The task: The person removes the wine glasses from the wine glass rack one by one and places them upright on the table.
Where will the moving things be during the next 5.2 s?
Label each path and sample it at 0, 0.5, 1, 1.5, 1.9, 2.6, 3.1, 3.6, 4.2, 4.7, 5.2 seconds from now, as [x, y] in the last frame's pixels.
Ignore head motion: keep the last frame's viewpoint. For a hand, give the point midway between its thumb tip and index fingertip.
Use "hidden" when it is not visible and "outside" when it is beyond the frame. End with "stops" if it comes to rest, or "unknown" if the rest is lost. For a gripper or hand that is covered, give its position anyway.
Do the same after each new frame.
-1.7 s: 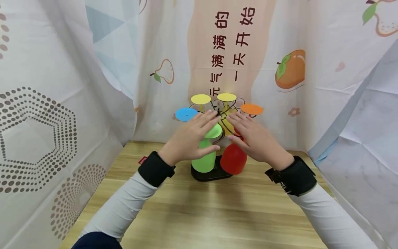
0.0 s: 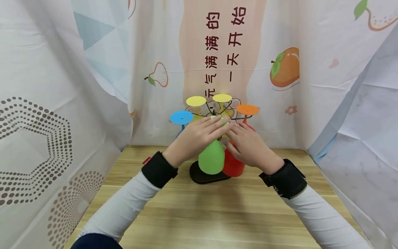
green plastic wine glass: [211, 150] [195, 188] [216, 196] [240, 192] [287, 170] [276, 168] [278, 173] stops
blue plastic wine glass: [183, 135] [183, 135] [183, 135] [183, 135] [183, 135] [183, 135] [183, 135] [182, 141] [185, 131] [191, 138] [183, 158]
left hand: [227, 130] [197, 177] [196, 182] [202, 190] [202, 192] [189, 180] [187, 116] [191, 118] [190, 106] [194, 114] [166, 140]
right hand: [227, 136] [242, 172] [237, 197] [254, 195] [288, 185] [284, 173] [216, 123] [198, 129] [198, 130] [198, 129] [201, 135]

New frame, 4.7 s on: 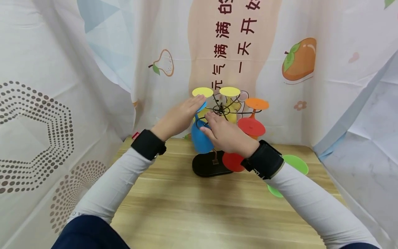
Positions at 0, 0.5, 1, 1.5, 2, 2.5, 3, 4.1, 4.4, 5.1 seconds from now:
blue plastic wine glass: [200, 131] [191, 153] [208, 178] [236, 181] [302, 201] [307, 201] [311, 195] stops
yellow plastic wine glass: [204, 112] [204, 112] [204, 112] [204, 112] [204, 112] [204, 112] [204, 112] [204, 106] [211, 109] [181, 125]
left hand: [203, 106] [172, 133] [180, 168] [199, 176] [180, 180] [177, 183] [173, 101] [207, 89] [213, 90] [169, 104]
right hand: [206, 123] [212, 130] [226, 188] [242, 193] [306, 216] [311, 213] [269, 126] [197, 123] [197, 124] [208, 134]

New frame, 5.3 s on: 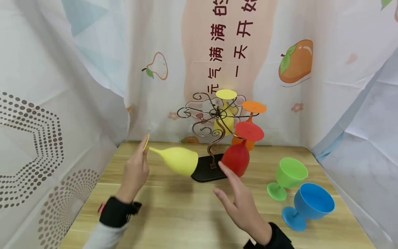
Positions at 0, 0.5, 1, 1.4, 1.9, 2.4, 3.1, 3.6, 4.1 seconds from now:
yellow plastic wine glass: [175, 158] [211, 198] [235, 204] [272, 195] [276, 195] [278, 200] stops
red plastic wine glass: [239, 154] [239, 154] [239, 154] [239, 154] [239, 154] [239, 154] [237, 157] [228, 159] hidden
left hand: [149, 145] [179, 192] [204, 202] [186, 192] [179, 192] [195, 153] [232, 136] [229, 137] unknown
right hand: [219, 177] [223, 207] [246, 214] [273, 208] [277, 206] [277, 165] [249, 137] [240, 133] unknown

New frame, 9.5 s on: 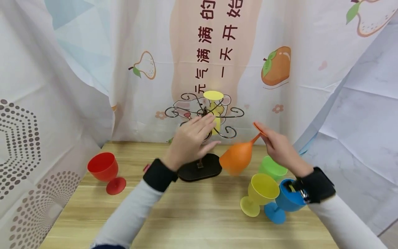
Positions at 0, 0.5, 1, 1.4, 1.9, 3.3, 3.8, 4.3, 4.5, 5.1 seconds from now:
orange plastic wine glass: [240, 154] [212, 186] [195, 200] [139, 150] [137, 161] stops
yellow plastic wine glass: [213, 118] [213, 118] [213, 118] [213, 118] [213, 118] [212, 115] [214, 116] [217, 115] [214, 114] [221, 110]
left hand: [221, 136] [204, 197] [195, 210] [146, 161] [144, 165] [207, 127] [206, 127] [206, 128] [205, 129] [203, 134]
right hand: [262, 129] [250, 172] [225, 190] [225, 192] [227, 195] [205, 93] [214, 90] [216, 90] [209, 90] [221, 86]

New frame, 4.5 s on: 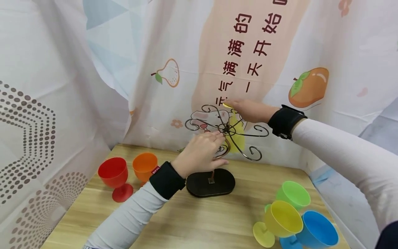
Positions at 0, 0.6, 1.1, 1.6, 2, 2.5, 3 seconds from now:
yellow plastic wine glass: [235, 132] [242, 128] [272, 163] [239, 213] [201, 221] [137, 202] hidden
left hand: [230, 151] [227, 157] [227, 151] [218, 224] [210, 233] [146, 216] unknown
right hand: [236, 107] [248, 105] [289, 137] [278, 191] [242, 209] [225, 223] unknown

